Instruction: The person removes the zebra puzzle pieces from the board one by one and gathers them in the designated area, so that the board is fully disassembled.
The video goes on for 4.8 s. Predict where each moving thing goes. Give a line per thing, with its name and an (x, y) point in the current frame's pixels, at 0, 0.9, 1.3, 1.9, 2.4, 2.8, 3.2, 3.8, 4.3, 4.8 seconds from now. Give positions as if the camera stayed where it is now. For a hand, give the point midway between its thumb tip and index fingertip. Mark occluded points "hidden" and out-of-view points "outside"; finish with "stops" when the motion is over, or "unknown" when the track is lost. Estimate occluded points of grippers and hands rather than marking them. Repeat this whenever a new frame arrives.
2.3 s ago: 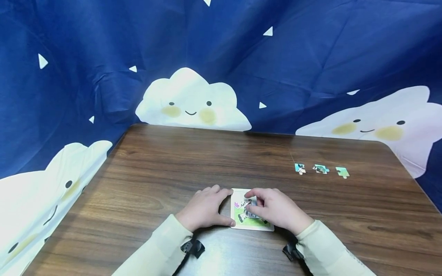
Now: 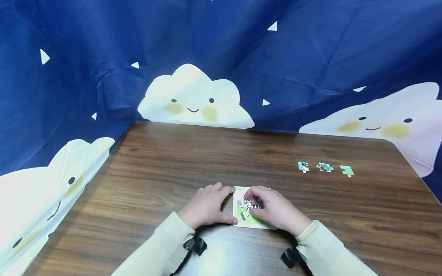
pink and green zebra muzzle puzzle piece: (242, 203) (241, 205) (243, 203) (258, 195) (273, 193) (285, 193) (300, 189) (308, 187) stops
right hand: (253, 206) (253, 205) (254, 202) (268, 193) (283, 192) (296, 191) (309, 188) (317, 186) (318, 185) (306, 183)

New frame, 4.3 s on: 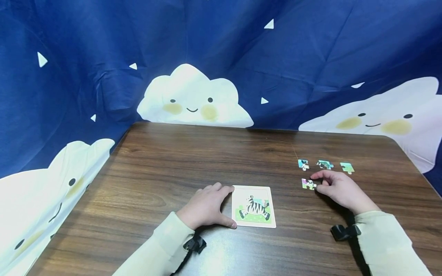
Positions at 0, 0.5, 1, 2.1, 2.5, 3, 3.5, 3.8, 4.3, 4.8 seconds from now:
striped zebra body puzzle piece: (254, 205) (254, 205) (254, 205) (254, 205) (254, 204) (254, 204) (255, 202) (260, 199) (272, 196) (297, 190)
right hand: (318, 182) (306, 181) (280, 193) (262, 206) (262, 205) (263, 202) (264, 200) (270, 197) (283, 193) (306, 188)

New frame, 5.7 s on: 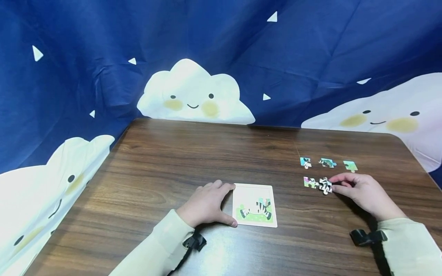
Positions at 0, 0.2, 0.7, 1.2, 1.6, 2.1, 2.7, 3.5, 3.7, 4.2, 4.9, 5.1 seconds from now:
striped zebra body puzzle piece: (325, 186) (330, 185) (334, 184) stops
right hand: (335, 184) (339, 183) (343, 181) (340, 181) (341, 179) (333, 176) (305, 186) (276, 203) (274, 204) stops

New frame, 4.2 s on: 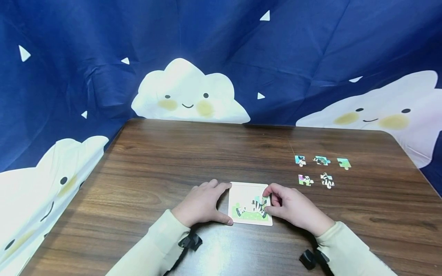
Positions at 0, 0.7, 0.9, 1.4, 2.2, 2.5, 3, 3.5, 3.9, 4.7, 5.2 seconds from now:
zebra rump puzzle piece: (260, 201) (260, 201) (260, 201) (262, 200) (293, 197) (307, 195) (330, 187) (344, 181) (349, 182) stops
right hand: (269, 204) (269, 204) (269, 205) (271, 203) (303, 196) (317, 194) (339, 188) (354, 183) (357, 181) (351, 173) (313, 178)

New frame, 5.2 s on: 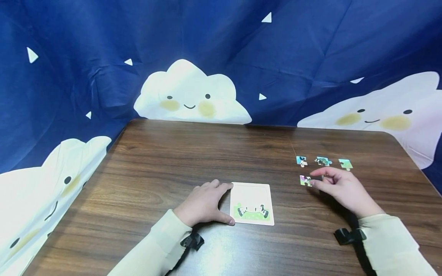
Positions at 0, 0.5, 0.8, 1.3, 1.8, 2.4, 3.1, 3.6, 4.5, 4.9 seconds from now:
green corner puzzle piece with front hoof: (240, 212) (240, 212) (240, 212) (240, 212) (240, 212) (240, 210) (241, 207) (249, 205) (278, 204) (293, 205)
right hand: (315, 178) (280, 193) (267, 200) (251, 212) (251, 214) (252, 209) (251, 204) (260, 203) (288, 204) (303, 204)

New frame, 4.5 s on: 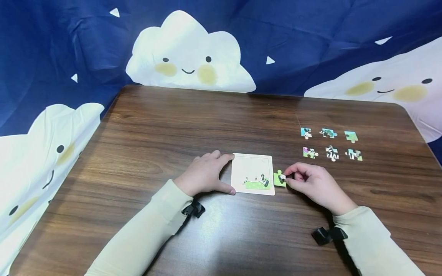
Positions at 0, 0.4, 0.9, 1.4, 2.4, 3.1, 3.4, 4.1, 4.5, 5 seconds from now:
green corner puzzle piece with front hoof: (280, 179) (294, 179) (307, 177) (313, 176) hidden (313, 176) stops
right hand: (290, 178) (304, 179) (315, 177) (324, 173) (281, 175) (263, 184) (265, 182) (262, 187) stops

